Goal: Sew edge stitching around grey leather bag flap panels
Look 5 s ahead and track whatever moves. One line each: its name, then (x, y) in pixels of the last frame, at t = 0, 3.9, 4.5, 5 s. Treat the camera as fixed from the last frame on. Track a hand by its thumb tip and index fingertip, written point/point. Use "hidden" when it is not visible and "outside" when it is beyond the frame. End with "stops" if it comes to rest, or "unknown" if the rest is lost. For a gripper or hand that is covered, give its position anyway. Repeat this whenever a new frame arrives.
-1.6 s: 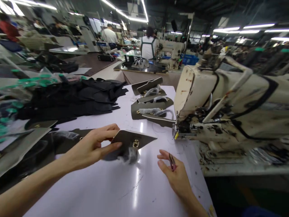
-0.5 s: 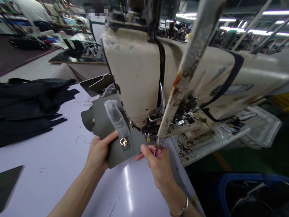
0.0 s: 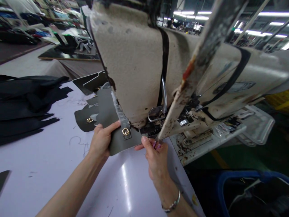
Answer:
grey leather flap panel with wrapped handle: (118, 124) (126, 156) (107, 164) (107, 164)
grey leather flap panel with wrapped handle: (131, 123) (131, 123) (114, 130) (105, 137)
pink thread snips: (157, 145) (161, 143) (125, 151) (128, 138)
left hand: (123, 121)/(118, 118) (132, 167)/(137, 169) (113, 128)/(118, 122) (109, 133)/(116, 124)
right hand: (144, 136)/(136, 147) (151, 139)/(157, 154) (132, 137)/(112, 144) (132, 130)/(122, 134)

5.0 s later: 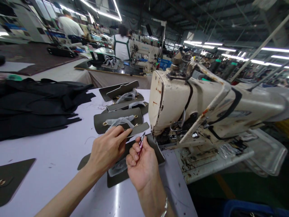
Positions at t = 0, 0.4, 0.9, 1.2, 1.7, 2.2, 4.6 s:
grey leather flap panel with wrapped handle: (124, 164) (124, 164) (124, 164) (124, 164) (134, 162) (137, 163) (137, 161)
grey leather flap panel with wrapped handle: (120, 140) (108, 131) (106, 120) (125, 110) stops
pink thread snips: (141, 143) (140, 147) (138, 149) (159, 165) (167, 156) (173, 156) (173, 164)
left hand: (125, 137)/(131, 130) (127, 127)/(130, 129) (125, 115)/(127, 118) (137, 118)/(136, 115) (149, 169)/(151, 185) (151, 163)/(151, 172) (129, 180)/(131, 170)
right hand: (144, 137)/(138, 139) (144, 140)/(137, 139) (142, 137)/(133, 141) (146, 158)/(145, 165) (157, 152)/(156, 154) (161, 154)/(159, 157) (159, 163)/(161, 175)

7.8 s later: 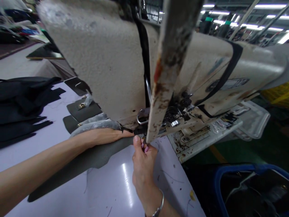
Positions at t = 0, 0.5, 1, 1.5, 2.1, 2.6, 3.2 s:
grey leather flap panel with wrapped handle: (90, 154) (95, 165) (109, 171) (141, 176) (149, 180) (144, 181) (142, 174)
pink thread snips: (145, 146) (145, 147) (147, 146) (156, 141) (155, 142) (155, 144) (162, 150)
right hand: (138, 136)/(135, 152) (137, 135)/(132, 148) (137, 136)/(134, 147) (139, 142)/(140, 145) (141, 149)/(142, 148) (139, 151)/(142, 155) (145, 163)/(149, 153)

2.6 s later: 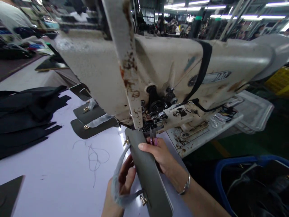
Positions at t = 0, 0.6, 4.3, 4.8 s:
grey leather flap panel with wrapped handle: (144, 172) (143, 166) (122, 152) (119, 150)
pink thread snips: (153, 138) (160, 144) (154, 134) (154, 134)
left hand: (133, 165)/(132, 154) (143, 146)/(139, 145) unknown
right hand: (138, 144)/(141, 149) (145, 156)/(149, 148) (141, 131)/(138, 139) (141, 132)/(138, 138)

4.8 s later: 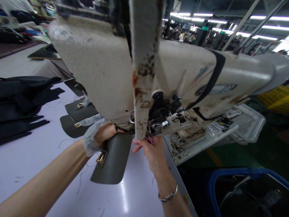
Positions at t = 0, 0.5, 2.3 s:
grey leather flap panel with wrapped handle: (112, 156) (112, 155) (125, 153)

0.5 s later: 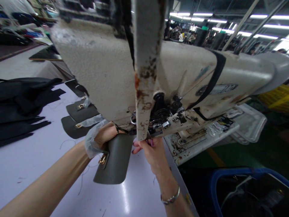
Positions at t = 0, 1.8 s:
grey leather flap panel with wrapped handle: (113, 156) (126, 154)

